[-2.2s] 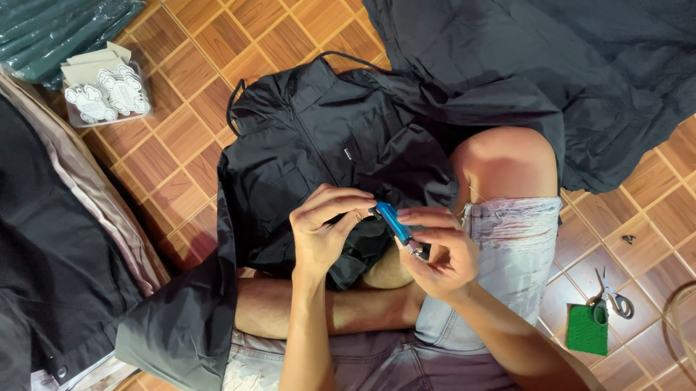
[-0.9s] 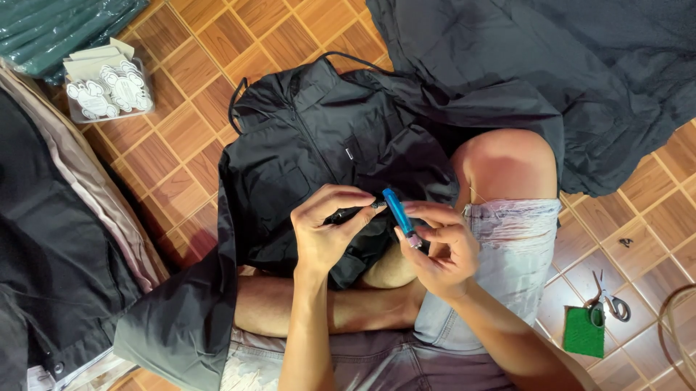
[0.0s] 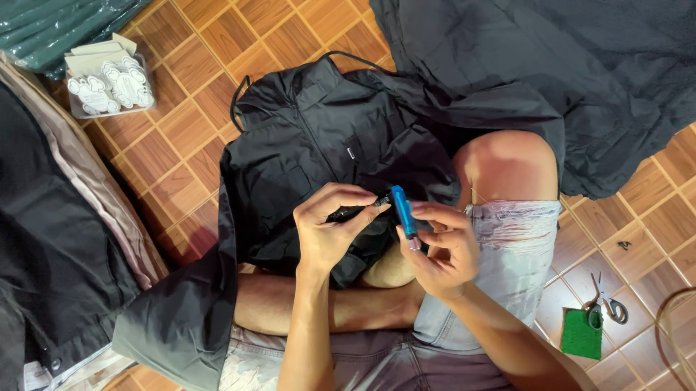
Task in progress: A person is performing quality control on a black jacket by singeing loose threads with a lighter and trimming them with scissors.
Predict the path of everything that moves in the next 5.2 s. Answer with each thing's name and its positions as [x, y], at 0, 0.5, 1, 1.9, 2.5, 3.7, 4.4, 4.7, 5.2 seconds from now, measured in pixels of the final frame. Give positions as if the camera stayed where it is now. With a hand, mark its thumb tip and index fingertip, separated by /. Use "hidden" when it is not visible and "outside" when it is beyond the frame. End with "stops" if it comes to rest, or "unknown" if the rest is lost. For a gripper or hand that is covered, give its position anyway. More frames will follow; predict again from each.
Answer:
blue lighter: [405, 215] [427, 204] [425, 204] [429, 204] [404, 213] [427, 200] [407, 208] stops
right hand: [396, 224]/[418, 235] [419, 212]/[445, 225] [426, 211]/[449, 214] [426, 206]/[443, 190] [406, 199]/[387, 222] [427, 201]/[413, 182] [399, 219]/[431, 229] [395, 219]/[422, 230] [396, 220]/[422, 229]

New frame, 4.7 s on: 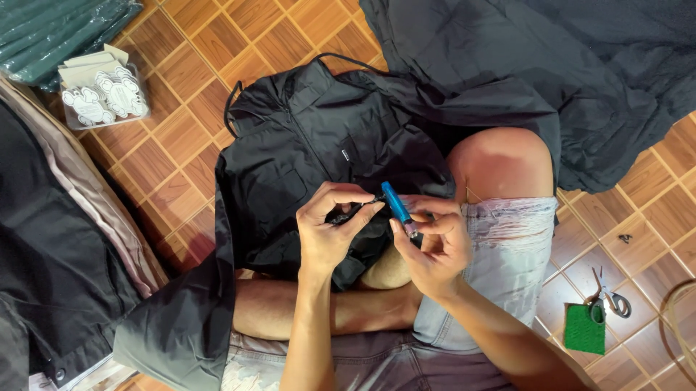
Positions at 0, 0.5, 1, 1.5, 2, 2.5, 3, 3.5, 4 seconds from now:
blue lighter: [398, 207] [399, 207] [404, 205] [445, 167] [390, 180] [419, 177] [428, 180] [424, 189] [424, 188]
left hand: [381, 201]/[371, 195] [381, 201]/[370, 197] [378, 200]/[368, 194] [355, 192]/[346, 182] [355, 190]/[347, 181] [375, 210]/[354, 185] [365, 198]/[356, 175] [368, 195]/[360, 180] [370, 189]/[361, 178]
right hand: [388, 220]/[416, 231] [390, 221]/[416, 230] [395, 216]/[424, 227] [443, 156]/[475, 156] [355, 189]/[360, 174] [381, 184]/[384, 172] [405, 191]/[401, 181] [400, 201]/[399, 189] [396, 193]/[392, 180]

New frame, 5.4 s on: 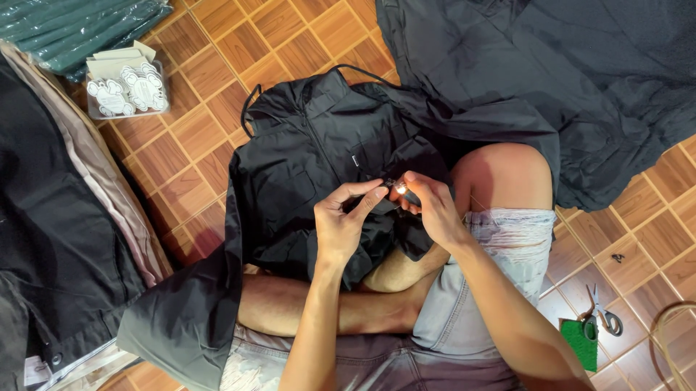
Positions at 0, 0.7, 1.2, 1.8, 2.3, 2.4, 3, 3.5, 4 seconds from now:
blue lighter: [408, 194] [418, 187] [424, 179] [429, 175] [428, 175] [427, 176] [430, 172] [417, 195] [409, 196]
right hand: [406, 177]/[393, 197] [427, 162]/[401, 181] [432, 166]/[413, 162] [427, 171]/[420, 161] [429, 168]/[420, 160] [429, 167]/[419, 161] [430, 168]/[427, 158] [417, 178]/[404, 199] [409, 181]/[395, 202]

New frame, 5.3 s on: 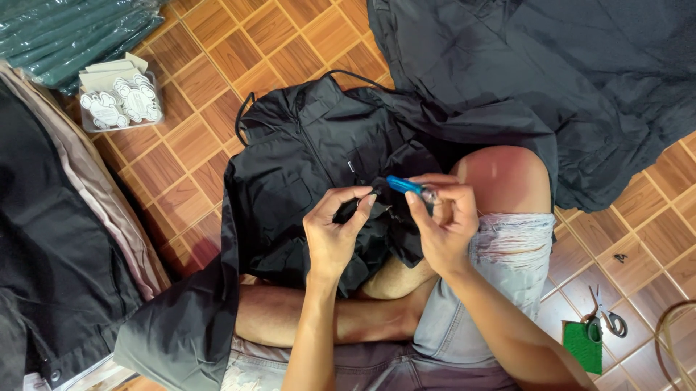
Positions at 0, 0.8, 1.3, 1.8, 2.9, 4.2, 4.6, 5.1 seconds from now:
blue lighter: [410, 188] [391, 202] [387, 205] [417, 186] [401, 204] [396, 200] [395, 200] [388, 200]
right hand: [409, 195]/[431, 199] [382, 207]/[404, 217] [377, 209]/[401, 221] [409, 186]/[406, 168] [400, 184]/[388, 209] [395, 207]/[406, 213] [391, 209]/[406, 213] [382, 210]/[404, 219]

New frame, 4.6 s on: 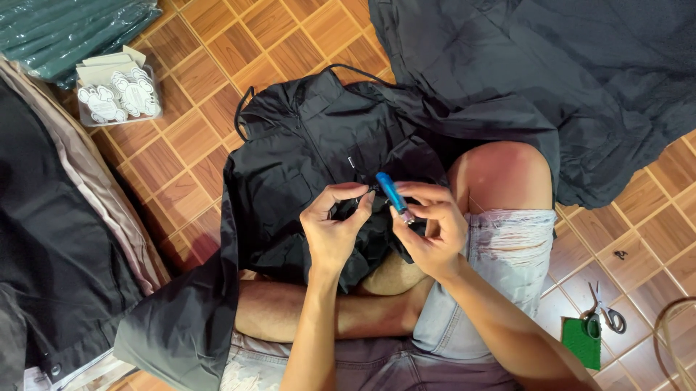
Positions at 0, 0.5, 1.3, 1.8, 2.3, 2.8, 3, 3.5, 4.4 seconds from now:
blue lighter: [395, 197] [387, 196] [420, 183] [397, 197] [397, 196] [398, 194] [419, 174] [398, 193] [392, 198]
right hand: [391, 205]/[406, 209] [382, 207]/[404, 215] [409, 186]/[430, 193] [396, 180]/[383, 201] [396, 176]/[380, 199] [399, 174]/[379, 196] [417, 175]/[414, 164] [391, 202]/[409, 205] [387, 180]/[388, 205]

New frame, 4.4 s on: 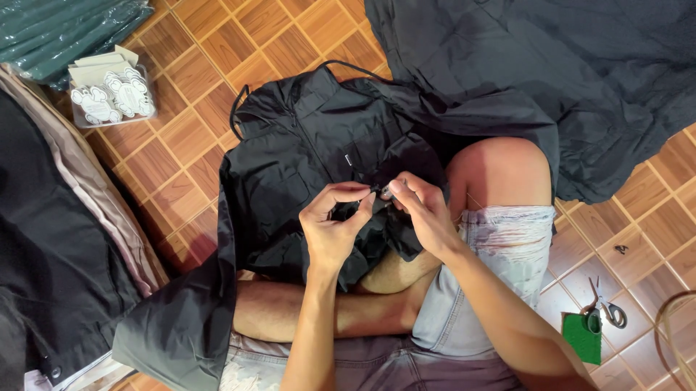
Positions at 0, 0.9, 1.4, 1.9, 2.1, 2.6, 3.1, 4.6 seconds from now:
blue lighter: [391, 194] [395, 200] [401, 195] [396, 188] [390, 193] [384, 192] [409, 175] [405, 175]
left hand: [372, 196]/[368, 189] [371, 196]/[370, 189] [372, 193]/[367, 190] [365, 188]/[357, 183] stops
right hand: [386, 177]/[387, 202] [394, 182]/[386, 205] [401, 174]/[385, 191] [386, 193]/[406, 192] [379, 196]/[403, 208] [376, 194]/[397, 205] [396, 181]/[405, 190] [397, 178]/[403, 163]

